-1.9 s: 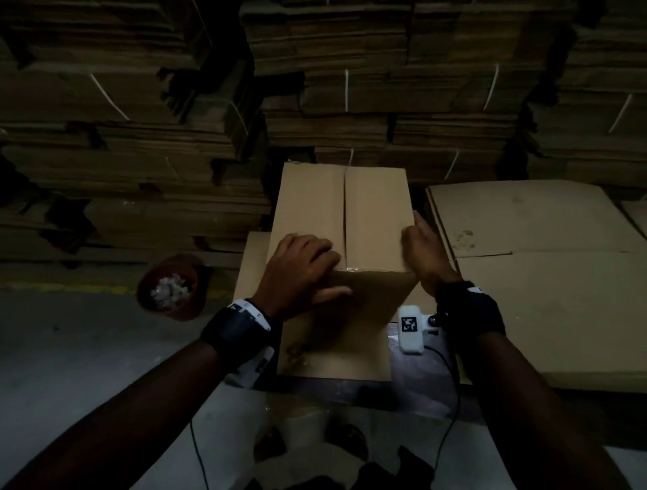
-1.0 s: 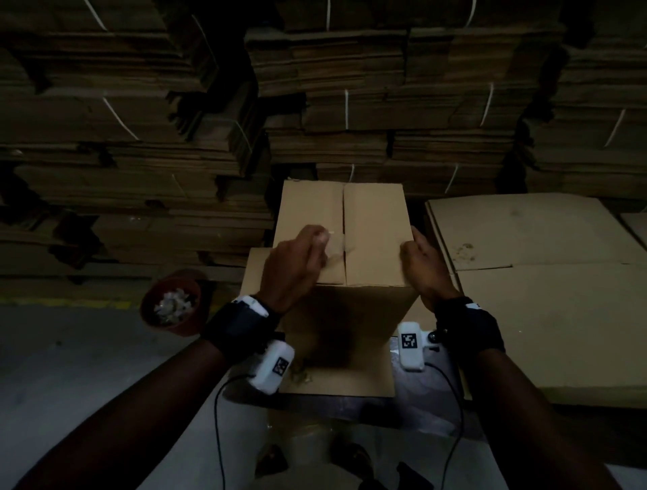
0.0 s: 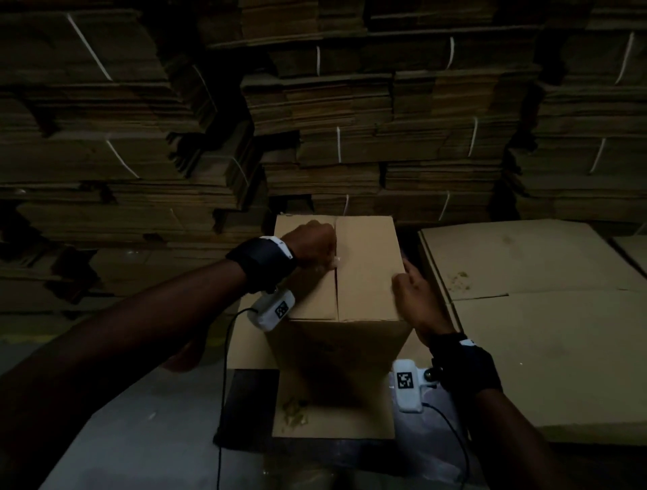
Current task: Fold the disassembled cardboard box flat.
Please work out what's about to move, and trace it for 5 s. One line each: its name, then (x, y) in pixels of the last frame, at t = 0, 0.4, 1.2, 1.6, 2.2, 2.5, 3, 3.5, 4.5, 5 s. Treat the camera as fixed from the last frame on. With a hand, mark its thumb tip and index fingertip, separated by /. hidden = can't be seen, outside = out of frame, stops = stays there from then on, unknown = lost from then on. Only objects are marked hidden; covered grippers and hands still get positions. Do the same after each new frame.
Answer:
strip of clear tape: (336, 258) (340, 222) (338, 208) (313, 199) (248, 306) (207, 353) (139, 371) (95, 332) hidden hidden
left hand: (332, 261)/(328, 261) (331, 215)/(336, 212) (341, 207)/(330, 221) (314, 189)/(311, 171) (234, 268)/(261, 284) (201, 339)/(211, 339) (135, 359)/(145, 363) (98, 332)/(99, 333) (91, 295)/(98, 292) (227, 303)/(238, 293)
right hand: (398, 273)/(393, 255) (396, 271)/(389, 256) (397, 274)/(394, 256) (397, 273)/(394, 257) (396, 276)/(386, 266) (372, 280)/(375, 259) (193, 349)/(192, 339) (126, 319)/(128, 316) (125, 285)/(140, 278) (252, 316)/(268, 295)

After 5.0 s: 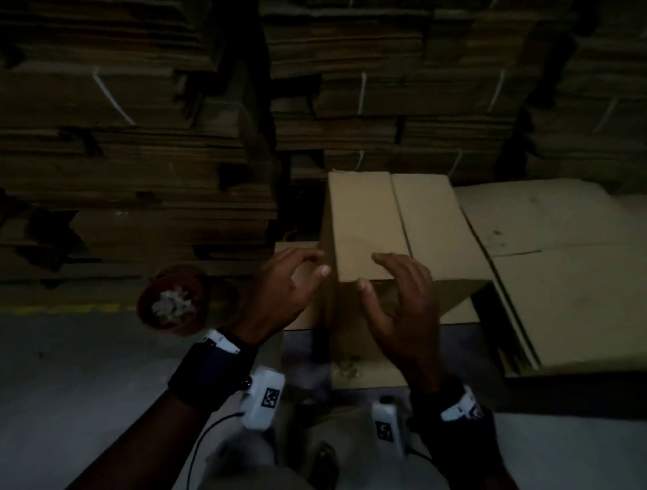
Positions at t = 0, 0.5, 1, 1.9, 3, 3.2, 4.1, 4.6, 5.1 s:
cardboard box with torn patch: (396, 263) (386, 266) (381, 260) (365, 259) (386, 249) (384, 248) (381, 239) (380, 239) (393, 238)
left hand: (325, 269)/(324, 258) (394, 283)/(375, 241) (318, 246)/(286, 211) (375, 259)/(342, 219) (415, 281)/(406, 254) (409, 277)/(407, 241) (304, 204)/(297, 199) (368, 274)/(326, 230) (380, 282)/(352, 254)
right hand: (363, 282)/(373, 260) (421, 283)/(439, 244) (491, 233)/(494, 212) (453, 236)/(459, 208) (449, 255)/(446, 239) (431, 240)/(435, 219) (480, 198)/(477, 173) (443, 261)/(471, 224) (433, 251)/(428, 226)

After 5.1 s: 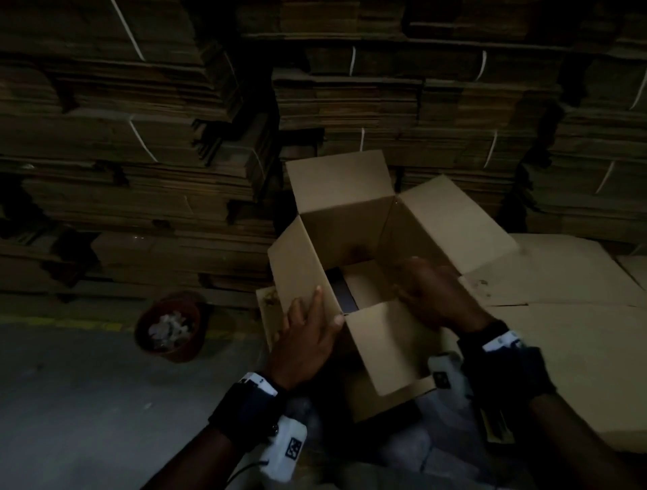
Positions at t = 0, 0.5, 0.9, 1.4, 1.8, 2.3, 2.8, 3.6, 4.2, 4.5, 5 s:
cardboard box with torn patch: (374, 278) (373, 282) (354, 297) (356, 286) (336, 302) (326, 343) (320, 348) (404, 313) (554, 336) (555, 331) (534, 335)
left hand: (341, 316)/(320, 287) (314, 265)/(289, 238) (264, 213)/(290, 232) (307, 238)/(303, 238) (264, 267)/(271, 252) (226, 334)/(227, 321) (228, 335)/(231, 334) (314, 259)/(315, 244) (518, 235)/(519, 221) (545, 236)/(548, 226) (522, 242)/(511, 237)
right hand: (396, 290)/(395, 266) (375, 304)/(362, 290) (426, 293)/(434, 302) (414, 267)/(432, 243) (343, 310)/(360, 284) (366, 354)/(382, 337) (400, 342)/(420, 361) (541, 361)/(538, 365) outside outside (609, 398)/outside

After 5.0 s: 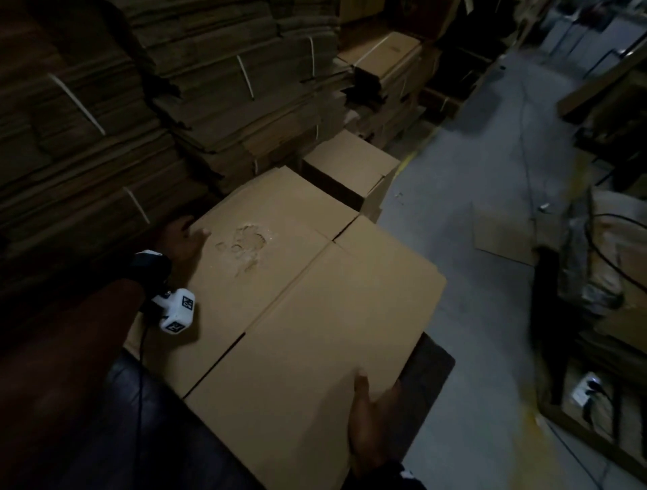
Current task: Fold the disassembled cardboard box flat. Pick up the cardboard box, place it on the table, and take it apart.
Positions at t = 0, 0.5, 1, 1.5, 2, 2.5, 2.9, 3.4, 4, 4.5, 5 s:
brown cardboard box: (352, 172) (352, 172) (352, 172) (352, 172) (352, 172) (352, 172) (352, 172) (353, 169) (408, 168) (498, 235) (592, 357)
left hand: (208, 232)/(196, 227) (234, 259)/(218, 245) (445, 374)/(433, 362) (547, 340)/(525, 332) (510, 240)/(491, 243) (449, 182)/(433, 189) (392, 166)/(378, 169) (355, 175)/(328, 178) (428, 173)/(406, 186) (543, 232)/(533, 273) outside
right hand: (364, 366)/(407, 367) (377, 366)/(403, 359) (497, 385)/(499, 368) (584, 337)/(576, 327) (529, 232)/(523, 226) (454, 170)/(449, 164) (409, 147)/(403, 140) (380, 156)/(375, 144) (427, 148)/(412, 135) (503, 204)/(470, 199) (593, 324)/(546, 328)

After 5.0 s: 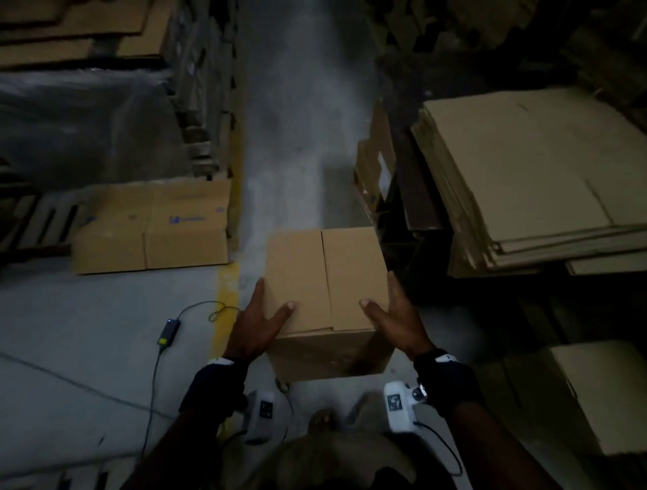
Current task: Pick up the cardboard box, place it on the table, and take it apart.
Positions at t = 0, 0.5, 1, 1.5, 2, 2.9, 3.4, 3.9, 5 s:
brown cardboard box: (328, 298) (305, 162) (324, 48) (401, 7) (451, 14) (465, 11) (468, 20) (467, 26) (471, 16)
left hand: (291, 298)/(259, 274) (278, 151)/(247, 134) (297, 33)/(273, 14) outside outside outside outside outside outside
right hand: (360, 298)/(388, 269) (334, 150)/(356, 132) (348, 39)/(373, 21) (408, 0)/outside outside outside/(477, 2) (476, 12)/(496, 11) (483, 2)/outside outside

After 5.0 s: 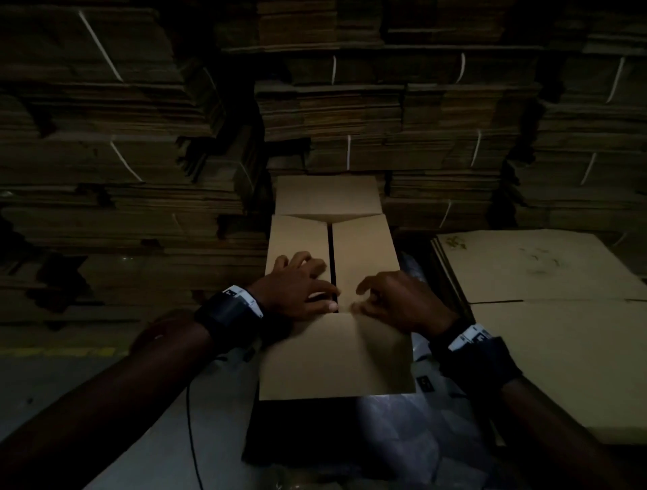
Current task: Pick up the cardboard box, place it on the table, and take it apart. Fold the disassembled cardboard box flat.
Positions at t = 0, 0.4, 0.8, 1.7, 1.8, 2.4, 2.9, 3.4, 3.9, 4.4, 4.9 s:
brown cardboard box: (334, 288) (324, 286) (327, 280) (344, 271) (348, 269) (353, 271) (345, 278) (367, 265) (366, 250) (371, 248) (364, 282)
left hand: (334, 307)/(336, 294) (306, 250)/(310, 251) (245, 219)/(226, 250) (321, 314)/(275, 277) (326, 311)/(281, 276) (291, 329)/(268, 323) (330, 318)/(300, 278) (315, 305)/(284, 271) (308, 297)/(295, 274) (291, 241)/(280, 214) (301, 248)/(289, 219)
right hand: (356, 305)/(355, 291) (331, 299)/(323, 295) (377, 263)/(370, 252) (398, 311)/(419, 271) (397, 299)/(406, 263) (302, 300)/(313, 308) (396, 243)/(393, 255) (445, 253)/(449, 240) (418, 307)/(410, 298) (442, 258)/(455, 228) (431, 252)/(436, 227)

